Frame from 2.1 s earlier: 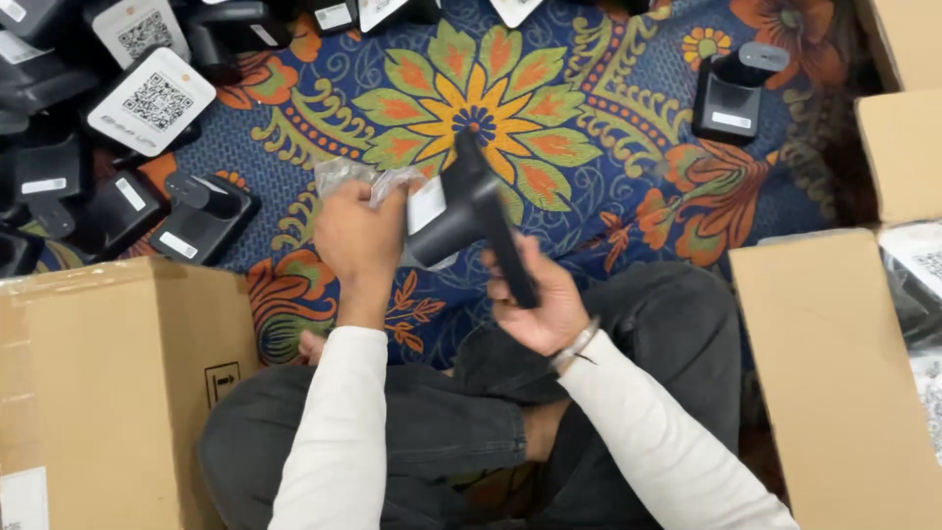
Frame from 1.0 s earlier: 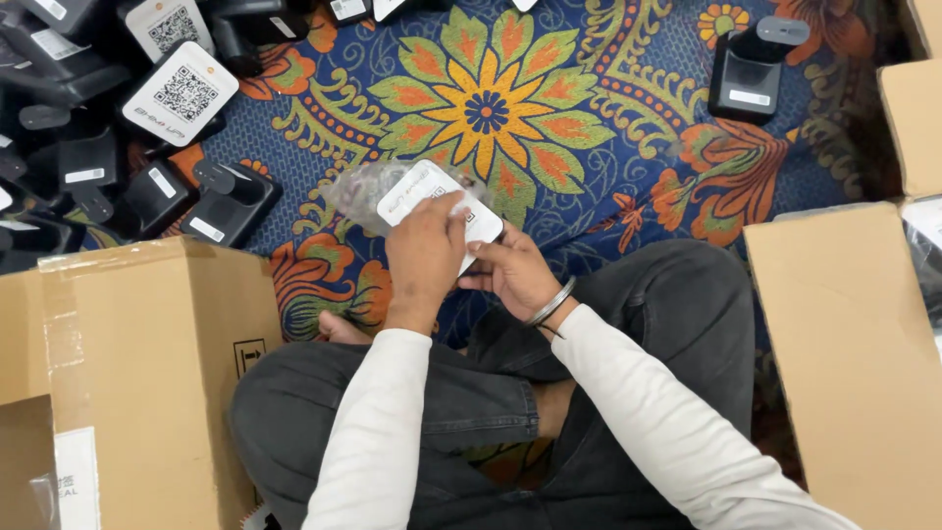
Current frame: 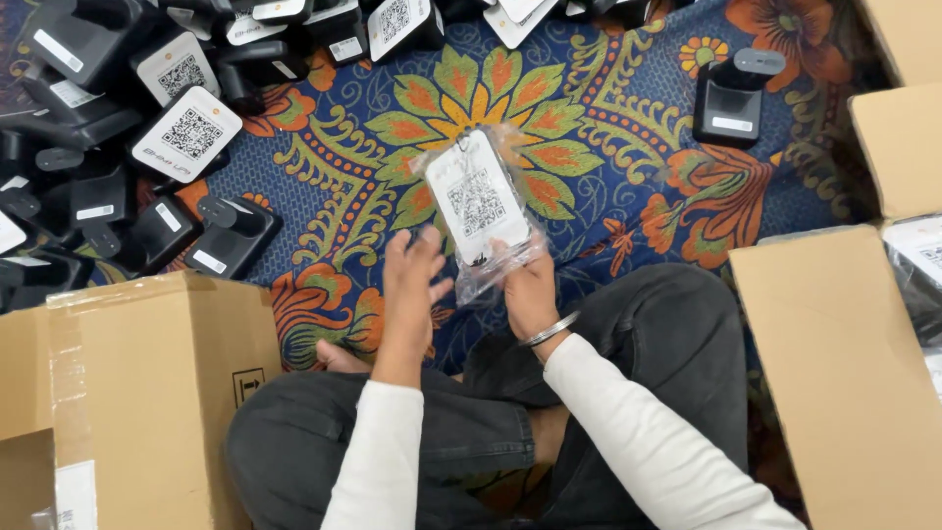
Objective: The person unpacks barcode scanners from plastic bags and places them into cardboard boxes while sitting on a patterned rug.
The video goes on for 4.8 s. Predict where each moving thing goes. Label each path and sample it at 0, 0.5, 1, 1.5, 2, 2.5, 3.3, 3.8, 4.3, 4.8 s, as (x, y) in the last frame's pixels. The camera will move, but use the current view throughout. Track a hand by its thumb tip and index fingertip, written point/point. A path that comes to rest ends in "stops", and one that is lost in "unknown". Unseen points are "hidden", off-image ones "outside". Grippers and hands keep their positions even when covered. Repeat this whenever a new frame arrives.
black scanner with white QR code face: (477, 199) (435, 227) (431, 251) (460, 253) (453, 257) (452, 249) (541, 230) outside outside outside
clear plastic bag: (480, 213) (443, 242) (443, 272) (461, 265) (473, 271) (455, 259) (539, 224) outside outside outside
left hand: (426, 235)/(417, 230) (421, 226)/(438, 227) (439, 252)/(436, 244) (432, 256)/(439, 260) (443, 281)/(446, 284) (427, 277)/(415, 262) (552, 253)/(553, 230) (910, 243)/(825, 147) outside outside
right hand: (495, 244)/(495, 221) (471, 260)/(463, 241) (472, 271)/(480, 266) (508, 244)/(503, 241) (546, 248)/(535, 245) (480, 247)/(475, 200) (597, 315)/(639, 240) outside outside outside

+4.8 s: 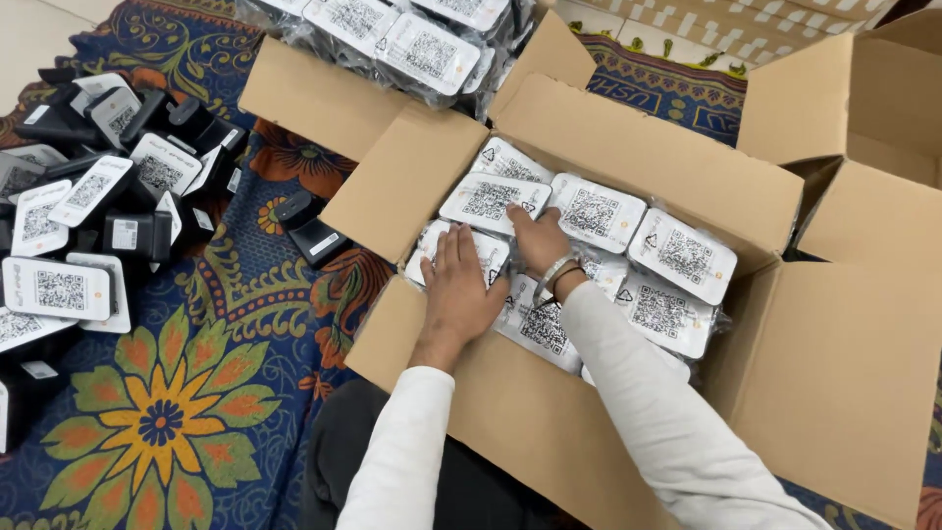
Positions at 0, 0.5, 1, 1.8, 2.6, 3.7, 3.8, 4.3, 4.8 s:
black scanner with white QR code face: (496, 202) (497, 203) (504, 201) (510, 216) hidden hidden hidden hidden hidden
clear plastic bag: (496, 202) (497, 203) (504, 201) (510, 216) hidden hidden hidden hidden hidden
left hand: (504, 281)/(460, 227) (508, 289)/(473, 241) (523, 309)/(481, 242) (410, 370)/(385, 340) (337, 382)/(305, 348) outside outside outside outside
right hand: (512, 211)/(546, 217) (513, 208)/(565, 188) (519, 200)/(578, 195) (495, 238)/(542, 207) (362, 263)/(394, 215) outside outside outside outside

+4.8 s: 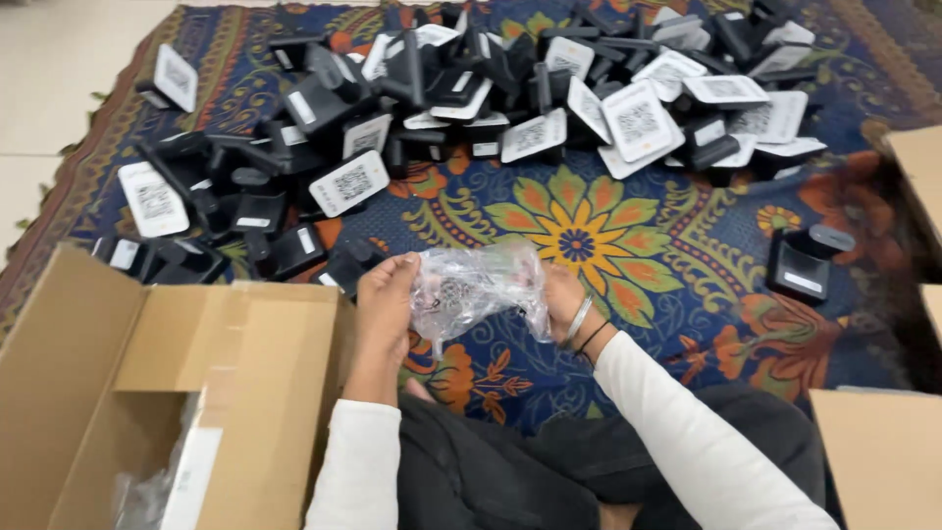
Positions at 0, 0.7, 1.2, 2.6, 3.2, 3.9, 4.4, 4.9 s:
black scanner with white QR code face: (350, 266) (350, 266) (350, 266) (400, 257) (564, 278) (525, 290) (589, 238) (511, 322)
clear plastic bag: (475, 291) (538, 251) (563, 255) (301, 219) (488, 237) (465, 264) (467, 261) (476, 259)
left hand: (415, 260)/(426, 260) (469, 241)/(475, 242) (472, 219)/(456, 226) (288, 212)/(304, 225) (503, 257)/(499, 244) (479, 244)/(480, 240) (456, 233)/(455, 239) (490, 253)/(495, 253)
right hand: (523, 265)/(511, 266) (606, 243)/(587, 249) (617, 248)/(622, 247) (405, 251)/(410, 223) (541, 319)/(535, 307) (560, 289)/(580, 266) (624, 250)/(601, 250) (535, 323)/(532, 313)

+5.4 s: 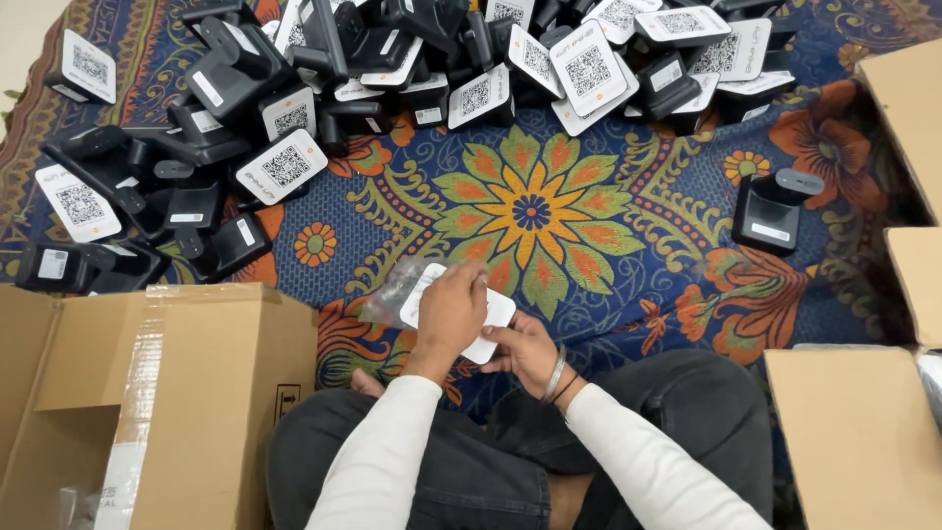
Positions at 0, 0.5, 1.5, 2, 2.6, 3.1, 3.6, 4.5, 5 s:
black scanner with white QR code face: (458, 312) (486, 270) (439, 240) (463, 253) (501, 295) (506, 276) (494, 253) outside outside
clear plastic bag: (412, 294) (486, 267) (451, 259) (474, 285) (500, 305) (505, 287) (496, 249) outside outside
left hand: (484, 282)/(481, 267) (553, 304)/(550, 301) (449, 257)/(454, 248) (454, 266)/(467, 263) (500, 297)/(500, 298) (487, 292)/(467, 292) (483, 262)/(490, 252) outside outside
right hand: (488, 327)/(481, 316) (535, 294)/(504, 295) (491, 262)/(507, 231) (526, 289)/(526, 281) (515, 301)/(517, 308) (520, 287)/(517, 262) (527, 291)/(517, 269) outside outside

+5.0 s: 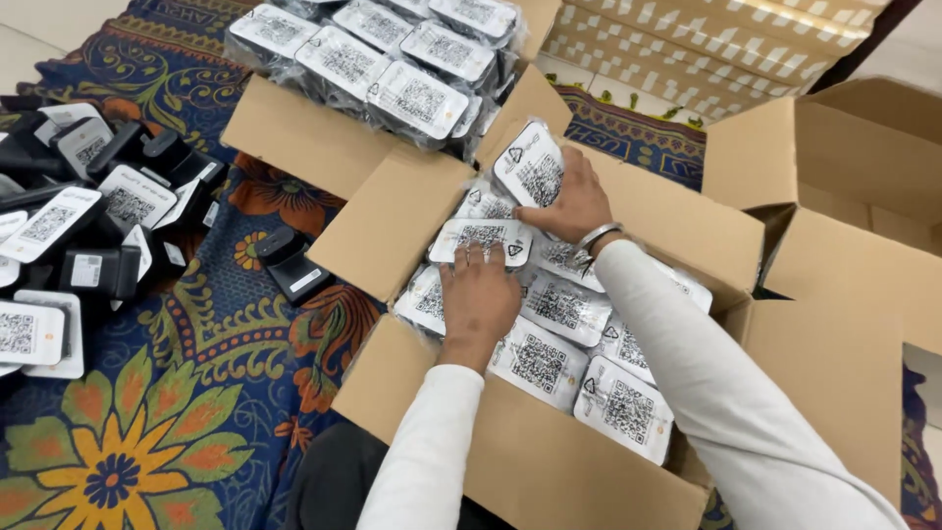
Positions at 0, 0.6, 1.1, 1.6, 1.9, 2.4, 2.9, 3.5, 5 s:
black scanner with white QR code face: (481, 241) (458, 247) (473, 250) (482, 252) (485, 254) (512, 278) hidden hidden hidden
clear plastic bag: (481, 241) (458, 247) (473, 250) (482, 252) (485, 254) (512, 278) hidden hidden hidden
black scanner with white QR code face: (531, 169) (524, 184) (512, 195) (502, 209) (502, 214) (544, 230) hidden hidden hidden
clear plastic bag: (531, 169) (524, 184) (512, 195) (502, 209) (502, 214) (544, 230) hidden hidden hidden
left hand: (518, 279)/(491, 244) (497, 280)/(474, 254) (517, 274)/(479, 256) (517, 290)/(493, 247) (508, 283)/(502, 257) (547, 338)/(493, 310) (260, 513)/(276, 470) unknown
right hand: (520, 213)/(566, 144) (519, 190)/(510, 200) (536, 180)/(542, 194) (510, 201)/(526, 199) (509, 196)/(535, 186) (534, 273)/(576, 229) (404, 435)/(342, 455) outside outside

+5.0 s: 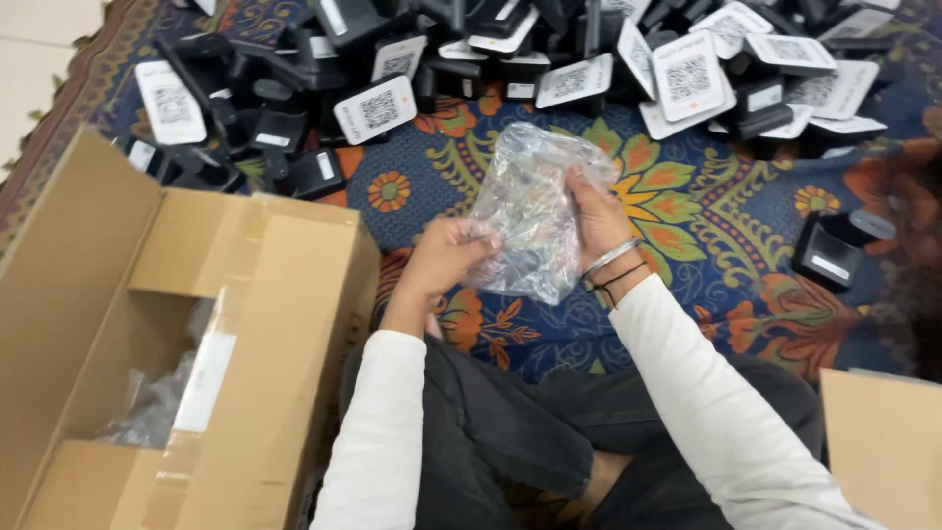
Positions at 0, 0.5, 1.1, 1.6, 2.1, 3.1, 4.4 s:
black scanner with white QR code face: (574, 81) (574, 81) (574, 81) (574, 81) (574, 81) (669, 200) (583, 237)
clear plastic bag: (533, 211) (570, 226) (533, 229) (559, 236) (546, 199) (541, 232) (579, 235)
left hand: (489, 233)/(488, 226) (550, 212)/(547, 203) (544, 249)/(548, 236) (520, 228)/(513, 217) (523, 197)/(518, 188) (521, 200)/(518, 206) (626, 271)/(630, 261)
right hand: (566, 177)/(555, 175) (619, 223)/(601, 217) (559, 263)/(584, 210) (589, 241)/(594, 234) (609, 181)/(593, 182) (704, 205)/(663, 199) (596, 282)/(596, 284)

